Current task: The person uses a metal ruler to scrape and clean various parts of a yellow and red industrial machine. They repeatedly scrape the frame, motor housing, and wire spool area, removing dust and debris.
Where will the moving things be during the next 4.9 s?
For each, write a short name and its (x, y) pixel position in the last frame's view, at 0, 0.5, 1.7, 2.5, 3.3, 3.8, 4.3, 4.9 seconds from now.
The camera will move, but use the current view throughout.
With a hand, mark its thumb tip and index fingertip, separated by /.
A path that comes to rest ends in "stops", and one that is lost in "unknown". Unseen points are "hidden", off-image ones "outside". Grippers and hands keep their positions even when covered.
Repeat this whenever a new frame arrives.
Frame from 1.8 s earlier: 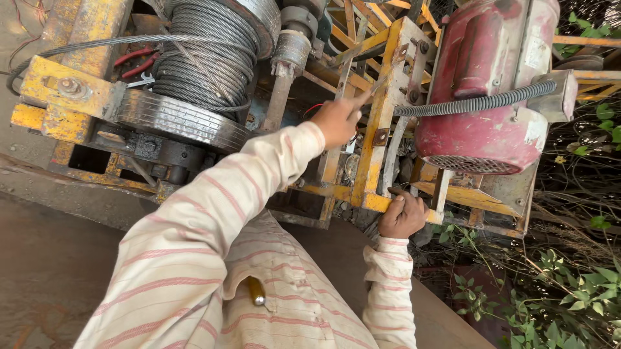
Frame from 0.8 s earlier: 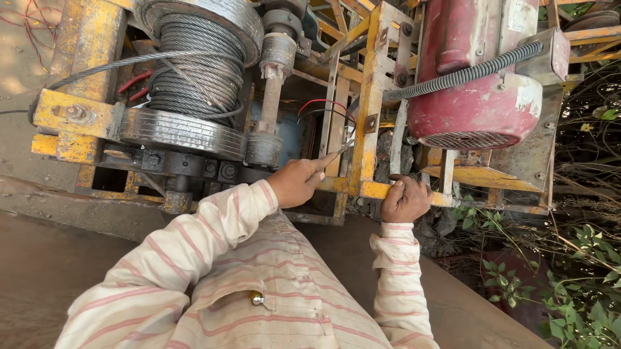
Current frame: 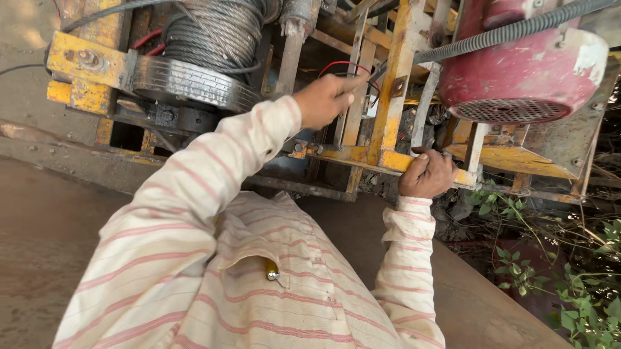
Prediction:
steel ruler: (376, 75) (333, 148) (349, 86) (325, 146) (398, 173) (427, 190) (408, 145) (422, 151)
left hand: (356, 98)/(374, 68) (320, 171)/(327, 151) (342, 105)/(349, 84) (314, 164)/(323, 146) (404, 203)/(410, 188) (384, 165)/(393, 145) (380, 173)/(388, 150) (378, 177)/(371, 155)
right hand: (425, 153)/(421, 149) (430, 156)/(420, 150) (427, 160)/(418, 153) (418, 158)/(413, 151) (372, 205)/(371, 190) (417, 203)/(433, 194) (411, 146)/(402, 154) (415, 166)/(424, 153)

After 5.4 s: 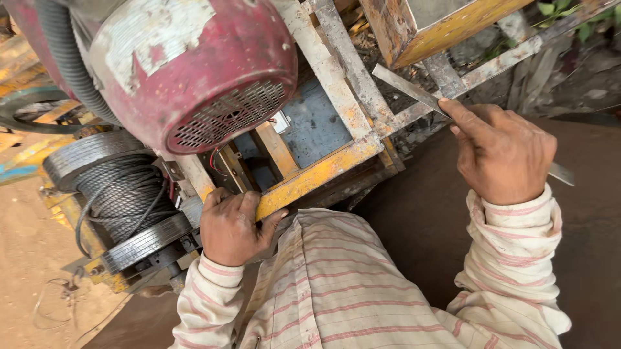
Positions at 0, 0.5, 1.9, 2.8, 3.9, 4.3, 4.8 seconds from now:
steel ruler: (464, 119) (451, 170) (462, 141) (544, 143) (418, 95) (454, 113) (424, 77)
left hand: (283, 211)/(255, 206) (294, 202)/(271, 193) (305, 199)/(283, 188) (291, 205)/(271, 189) (292, 207)/(269, 192) (294, 208)/(272, 193) (290, 205)/(266, 192)
right hand: (457, 124)/(445, 99) (423, 161)/(399, 125) (424, 131)/(416, 111) (519, 112)/(501, 89) (358, 74)/(362, 77) (359, 74)/(359, 74) (345, 57)/(345, 58)

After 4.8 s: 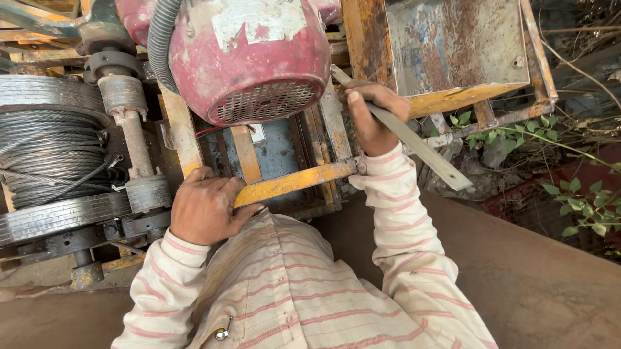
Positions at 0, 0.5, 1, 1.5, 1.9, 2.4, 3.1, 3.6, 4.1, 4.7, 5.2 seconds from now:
steel ruler: (399, 128) (390, 110) (434, 162) (407, 171) (398, 176) (423, 162) (443, 218) (418, 158) (390, 112) (392, 107) (388, 104)
left hand: (258, 207)/(238, 189) (261, 206)/(241, 190) (264, 206)/(245, 187) (266, 203)/(244, 189) (266, 205)/(245, 190) (268, 208)/(245, 195) (281, 211)/(258, 189) (287, 208)/(258, 187) (288, 208)/(258, 188) (287, 208)/(255, 196) (290, 204)/(258, 190)
right hand: (348, 95)/(346, 97) (352, 80)/(349, 79) (368, 122)/(363, 123) (366, 142)/(364, 139) (362, 151)/(364, 150) (370, 134)/(371, 132) (456, 215)/(440, 201) (431, 165)/(430, 153) (352, 72)/(345, 70) (352, 72)/(348, 68) (357, 70)/(353, 64)

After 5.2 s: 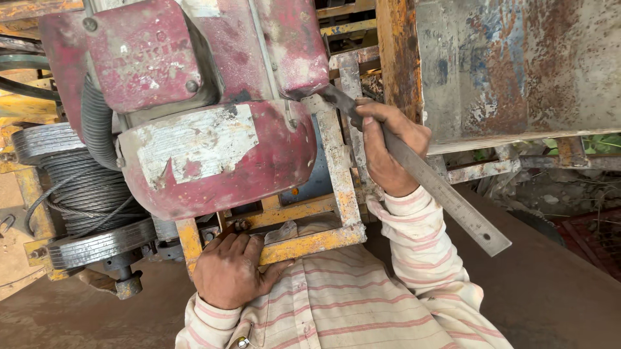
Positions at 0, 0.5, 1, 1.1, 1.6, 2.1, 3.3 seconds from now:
steel ruler: (408, 160) (416, 153) (499, 118) (476, 113) (497, 97) (438, 133) (429, 97)
right hand: (371, 115)/(365, 108) (375, 114)/(376, 106) (419, 82)/(434, 85) (397, 76)/(413, 80) (404, 69)/(411, 75) (350, 117)/(359, 115) (350, 55)/(357, 54)

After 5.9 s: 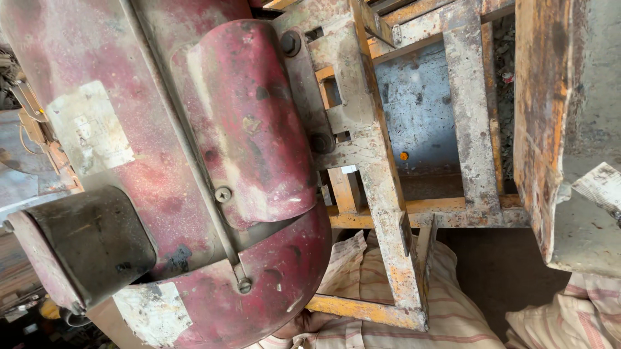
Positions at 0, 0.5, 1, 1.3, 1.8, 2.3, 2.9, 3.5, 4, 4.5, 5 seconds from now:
steel ruler: hidden hidden (530, 285) (551, 212) (500, 203) (499, 226) (500, 220) outside outside outside (358, 308)
left hand: (346, 336)/(316, 308) (337, 329)/(307, 307) (339, 312)/(306, 293) (339, 303)/(297, 286) (331, 301)/(290, 286) (332, 300)/(293, 284) (344, 297)/(307, 274) (313, 311)/(297, 288) (302, 296)/(289, 276) (292, 290)/(288, 273) (289, 293)/(286, 277)

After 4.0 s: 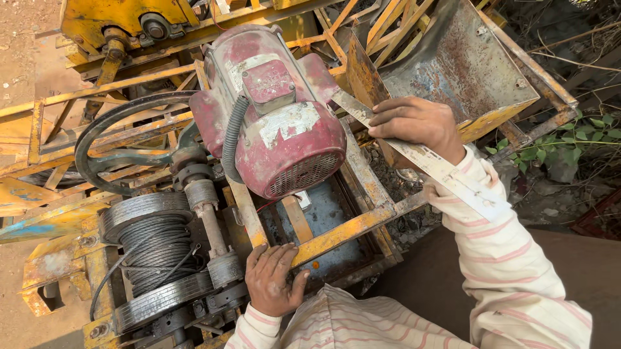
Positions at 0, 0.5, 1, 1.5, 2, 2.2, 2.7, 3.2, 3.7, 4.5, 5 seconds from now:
steel ruler: (420, 156) (401, 121) (377, 75) (387, 64) (483, 101) (470, 106) (487, 95) (505, 166) (424, 273) (249, 304) (205, 291)
left hand: (307, 267)/(295, 249) (299, 259)/(292, 250) (299, 257)/(292, 252) (294, 256)/(289, 254) (288, 274)/(286, 275) (286, 302)/(287, 306) (298, 254)/(291, 256) (307, 252)/(295, 251) (299, 278)/(288, 249) (214, 346)/(206, 326) (223, 314)/(222, 270)
right hand: (384, 151)/(381, 133) (351, 110)/(354, 102) (343, 79)/(342, 73) (346, 74)/(347, 66) (493, 113)/(493, 109) (472, 113)/(476, 109) (481, 87)/(492, 77) (517, 180)/(538, 169) (428, 287)/(441, 267) (231, 271)/(224, 273) (198, 311)/(190, 304)

